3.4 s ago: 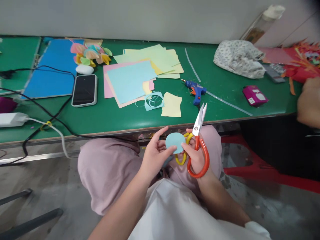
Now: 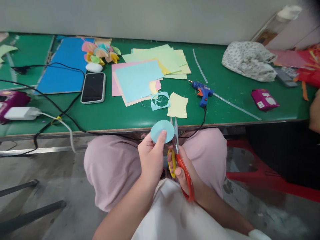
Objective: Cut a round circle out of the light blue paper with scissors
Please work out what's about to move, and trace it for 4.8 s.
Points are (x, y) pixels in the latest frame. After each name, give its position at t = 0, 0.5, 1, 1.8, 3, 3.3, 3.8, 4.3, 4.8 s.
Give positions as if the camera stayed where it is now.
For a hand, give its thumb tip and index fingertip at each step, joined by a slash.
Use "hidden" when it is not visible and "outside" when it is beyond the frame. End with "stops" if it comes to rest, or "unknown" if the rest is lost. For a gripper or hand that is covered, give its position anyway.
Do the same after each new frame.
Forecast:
light blue paper circle: (162, 132) (161, 131) (161, 130) (158, 130) (155, 129) (154, 129) (152, 129) (159, 131) (163, 133)
left hand: (164, 130)/(164, 134) (164, 130)/(164, 135) (164, 129)/(163, 133) (163, 128)/(161, 130) (158, 127)/(155, 124) (157, 126)/(154, 124) (155, 125)/(152, 126) (160, 128)/(160, 130) (167, 132)/(166, 134)
right hand: (177, 170)/(167, 153) (178, 170)/(167, 152) (177, 171)/(167, 153) (176, 170)/(167, 154) (176, 172)/(167, 156) (176, 174)/(167, 157) (173, 175)/(169, 158) (181, 180)/(168, 148) (179, 172)/(167, 141)

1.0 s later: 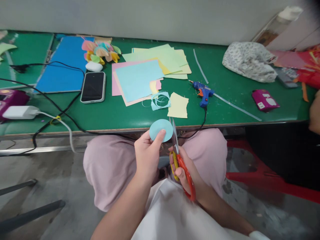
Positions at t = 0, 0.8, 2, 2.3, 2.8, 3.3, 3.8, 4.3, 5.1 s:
light blue paper circle: (161, 131) (159, 130) (155, 129) (155, 129) (153, 129) (159, 131) (164, 134) stops
left hand: (164, 130)/(163, 133) (163, 128)/(161, 131) (159, 127)/(156, 125) (158, 126)/(155, 124) (156, 126)/(153, 126) (160, 128)/(160, 131) (168, 132)/(166, 134) (167, 131)/(165, 135) (165, 131)/(165, 134)
right hand: (177, 172)/(167, 154) (177, 171)/(167, 154) (176, 172)/(168, 156) (176, 175)/(168, 157) (174, 175)/(169, 158) (182, 181)/(169, 148) (180, 173)/(167, 142) (179, 176)/(165, 147) (180, 174)/(168, 151)

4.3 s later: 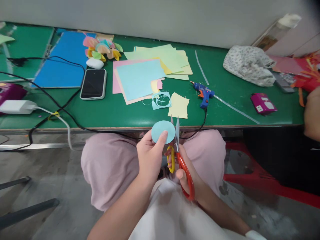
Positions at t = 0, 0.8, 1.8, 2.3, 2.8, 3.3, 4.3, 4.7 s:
light blue paper circle: (163, 132) (163, 132) (161, 131) (159, 130) (157, 130) (156, 129) (158, 130) (175, 143)
scissors with red and yellow handles: (178, 155) (178, 155) (178, 156) (178, 157) (178, 157) (178, 159) (181, 158) (198, 142)
left hand: (168, 130)/(166, 134) (167, 130)/(166, 133) (164, 129)/(162, 131) (162, 128)/(160, 129) (160, 127)/(158, 127) (158, 125)/(155, 124) (161, 127)/(156, 123) (180, 141)/(175, 129)
right hand: (180, 175)/(166, 146) (181, 174)/(168, 151) (178, 171)/(166, 150) (177, 171)/(166, 153) (176, 171)/(166, 154) (176, 173)/(166, 156) (182, 171)/(171, 153) (181, 147)/(186, 135)

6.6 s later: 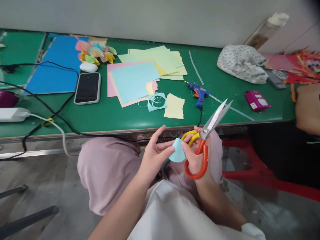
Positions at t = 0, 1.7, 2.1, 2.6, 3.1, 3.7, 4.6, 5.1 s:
light blue paper circle: (178, 151) (157, 134) (158, 134) (158, 135) (158, 135) (171, 143) (173, 139) (170, 141)
scissors with red and yellow handles: (201, 140) (174, 158) (174, 158) (174, 158) (174, 158) (196, 139) (190, 141) (193, 140)
left hand: (174, 143)/(164, 126) (159, 131)/(160, 136) (158, 132)/(160, 137) (159, 132)/(160, 136) (159, 131)/(160, 135) (168, 144)/(173, 143) (176, 137)/(170, 130) (175, 137)/(164, 125)
right hand: (182, 142)/(194, 130) (179, 188)/(162, 145) (178, 184)/(161, 148) (178, 182)/(163, 153) (178, 180)/(163, 154) (185, 139)/(184, 131) (174, 146)/(178, 134) (178, 144)/(182, 132)

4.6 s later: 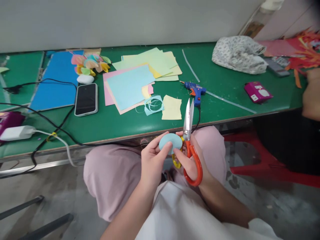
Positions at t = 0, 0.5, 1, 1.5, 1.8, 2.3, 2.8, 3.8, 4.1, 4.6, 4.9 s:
light blue paper circle: (170, 143) (168, 145) (157, 141) (153, 141) stops
scissors with red and yellow handles: (187, 143) (191, 141) (179, 155) (173, 161) stops
left hand: (173, 141)/(168, 134) (171, 141)/(161, 129) (162, 137)/(157, 132) (158, 135)/(154, 132) (158, 136)/(153, 131) (159, 136)/(153, 131) (158, 136)/(152, 130) (158, 137)/(153, 131) (159, 138)/(154, 132) (158, 137)/(152, 130) (156, 138)/(151, 131)
right hand: (172, 149)/(175, 137) (176, 147)/(180, 134) (177, 172)/(168, 145) (172, 184)/(164, 156) (170, 184)/(163, 155) (171, 180)/(165, 158) (170, 177)/(166, 160) (174, 184)/(165, 158) (172, 180)/(167, 160) (172, 179)/(165, 157) (172, 180)/(165, 157)

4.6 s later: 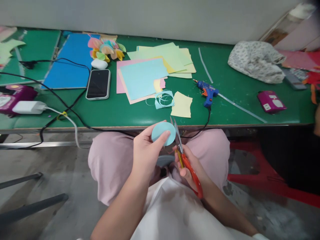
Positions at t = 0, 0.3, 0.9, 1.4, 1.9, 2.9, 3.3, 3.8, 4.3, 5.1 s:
light blue paper circle: (163, 133) (162, 133) (161, 131) (160, 130) (158, 130) (156, 129) (155, 129) (164, 132) stops
left hand: (171, 130)/(165, 123) (169, 130)/(163, 123) (168, 129)/(162, 122) (167, 127)/(160, 121) (166, 127)/(159, 123) (163, 126)/(157, 121) (162, 125)/(156, 122) (170, 128)/(166, 129) stops

